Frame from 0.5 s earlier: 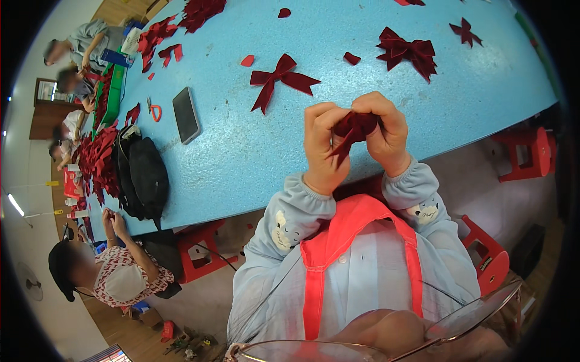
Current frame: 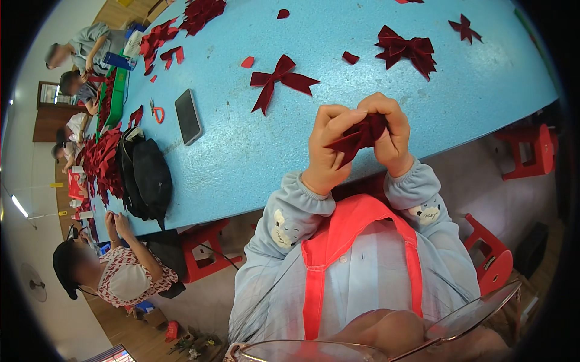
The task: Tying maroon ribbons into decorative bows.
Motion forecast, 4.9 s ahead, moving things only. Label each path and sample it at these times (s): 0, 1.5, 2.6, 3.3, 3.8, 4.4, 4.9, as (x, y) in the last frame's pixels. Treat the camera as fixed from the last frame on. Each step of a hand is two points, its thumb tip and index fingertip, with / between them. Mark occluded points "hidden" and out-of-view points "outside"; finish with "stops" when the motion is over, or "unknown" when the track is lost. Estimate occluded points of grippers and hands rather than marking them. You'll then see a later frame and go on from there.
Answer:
maroon velvet ribbon bow: (362, 132) (362, 124) (372, 117) (367, 115) (377, 119) (373, 121) (365, 120)
left hand: (353, 139)/(358, 118) (352, 127)/(340, 114) (356, 128)/(359, 119) (359, 133)/(358, 116) (367, 141)/(361, 136) (362, 142)/(360, 140) (346, 133)/(349, 118)
right hand: (372, 121)/(365, 110) (382, 116)/(375, 106) (380, 108)/(372, 107) (377, 106)/(373, 102) (386, 106)/(386, 99) (380, 108)/(381, 101) (372, 106)/(367, 102)

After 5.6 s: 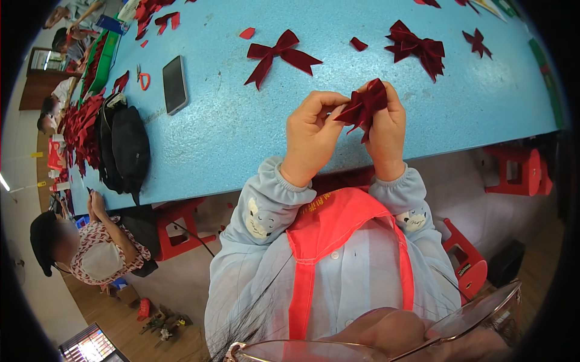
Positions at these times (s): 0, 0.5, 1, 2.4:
maroon velvet ribbon bow: (364, 105) (334, 108) (303, 114) (354, 115)
left hand: (347, 115)/(350, 103) (315, 122)/(315, 104) (291, 120)/(289, 102) (334, 109)/(325, 100)
right hand: (378, 87)/(366, 90) (342, 92)/(334, 94) (314, 102)/(310, 98) (375, 115)/(380, 109)

